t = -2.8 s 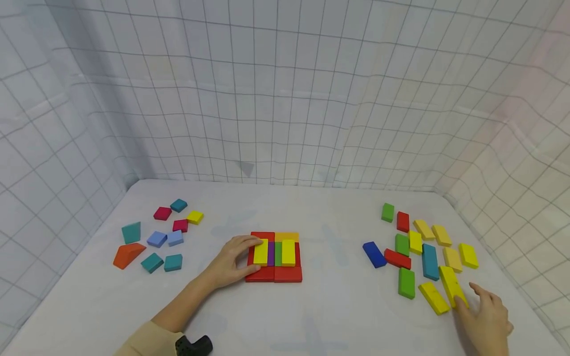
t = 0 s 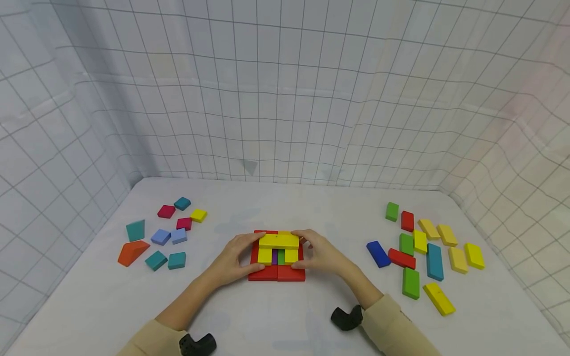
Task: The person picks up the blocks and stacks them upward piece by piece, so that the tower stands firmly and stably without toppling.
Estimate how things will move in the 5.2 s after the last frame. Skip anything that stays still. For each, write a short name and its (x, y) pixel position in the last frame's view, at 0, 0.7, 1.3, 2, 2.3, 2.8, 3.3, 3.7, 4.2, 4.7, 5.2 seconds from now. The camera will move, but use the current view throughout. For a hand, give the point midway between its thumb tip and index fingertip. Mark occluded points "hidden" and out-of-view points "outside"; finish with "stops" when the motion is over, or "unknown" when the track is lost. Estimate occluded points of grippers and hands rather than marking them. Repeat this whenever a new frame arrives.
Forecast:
long teal block: (435, 262) (435, 262) (435, 262) (440, 261) (442, 257) (357, 244) (288, 256) (281, 256) stops
right hand: (282, 249) (299, 237) (407, 249) (433, 271) (439, 267) (360, 252) (294, 258) (285, 258) (283, 249) (283, 249) (300, 243)

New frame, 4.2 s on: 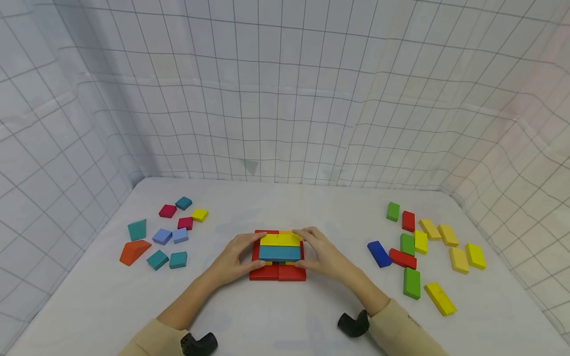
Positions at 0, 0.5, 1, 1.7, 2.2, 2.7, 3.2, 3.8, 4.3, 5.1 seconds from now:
dark blue block: (379, 254) (379, 254) (379, 254) (380, 254) (364, 249) (297, 242) (277, 245) stops
right hand: (284, 248) (284, 248) (300, 242) (367, 254) (353, 249) (286, 243) (265, 245) (278, 240) (360, 246) (402, 282)

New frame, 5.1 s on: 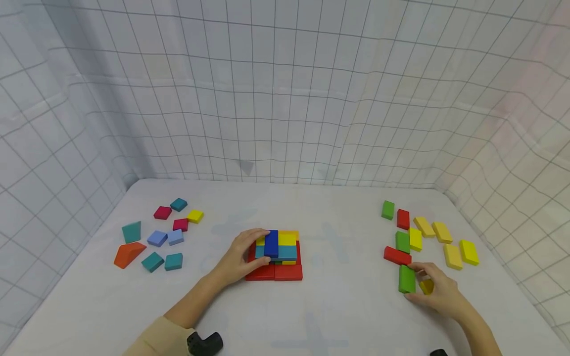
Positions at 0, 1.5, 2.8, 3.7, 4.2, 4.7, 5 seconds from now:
green rectangular block: (407, 279) (284, 243) stops
medium yellow block: (427, 287) (427, 287) (427, 287) (434, 294) (412, 269) (323, 236) (292, 233)
right hand: (397, 280) (275, 244) (348, 242) (426, 298) (406, 273) (319, 238) (287, 235)

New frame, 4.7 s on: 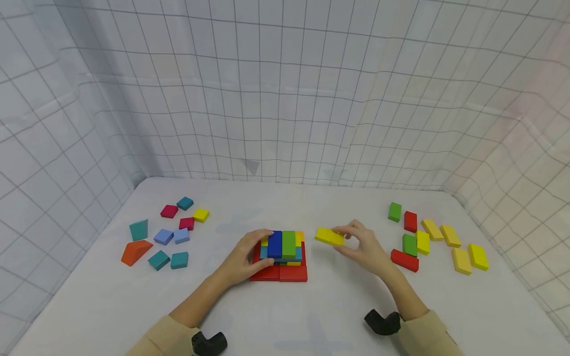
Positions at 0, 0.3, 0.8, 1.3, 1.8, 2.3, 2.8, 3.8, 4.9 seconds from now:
medium yellow block: (330, 237) (297, 234) (283, 234) stops
red rectangular block: (404, 260) (404, 260) (404, 260) (404, 260) (404, 260) (404, 260) (406, 260) (296, 250) (282, 246)
right hand: (325, 239) (292, 235) (279, 234) (277, 235) (306, 229) (378, 249) (398, 262) (293, 251) (279, 241)

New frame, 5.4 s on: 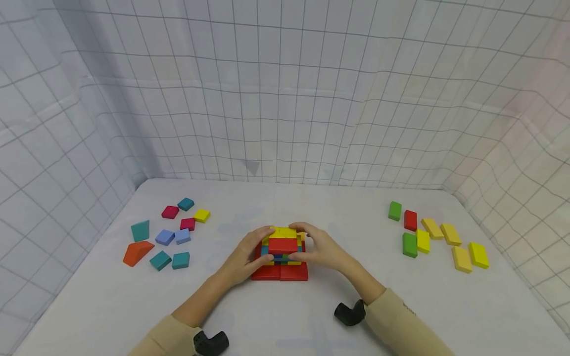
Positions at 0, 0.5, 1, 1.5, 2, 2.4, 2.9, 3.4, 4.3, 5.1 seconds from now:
pale yellow block: (462, 259) (462, 259) (463, 259) (463, 259) (435, 235) (340, 224) (286, 230) stops
right hand: (279, 242) (302, 232) (419, 234) (451, 260) (427, 239) (335, 228) (282, 233) (279, 231) (426, 223) (473, 258)

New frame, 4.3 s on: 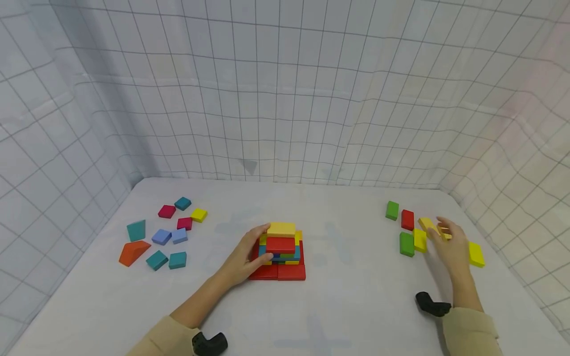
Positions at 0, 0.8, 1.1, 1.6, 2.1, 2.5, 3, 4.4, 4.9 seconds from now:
short bright yellow block: (476, 254) (474, 253) (457, 231) (337, 226) (284, 244) stops
short green block: (407, 244) (407, 244) (407, 244) (407, 244) (407, 244) (407, 244) (407, 244) (403, 244) (388, 239)
right hand: (422, 223) (469, 258) (450, 237) (336, 231) (283, 247) (280, 245) (278, 245) (393, 244) (381, 241)

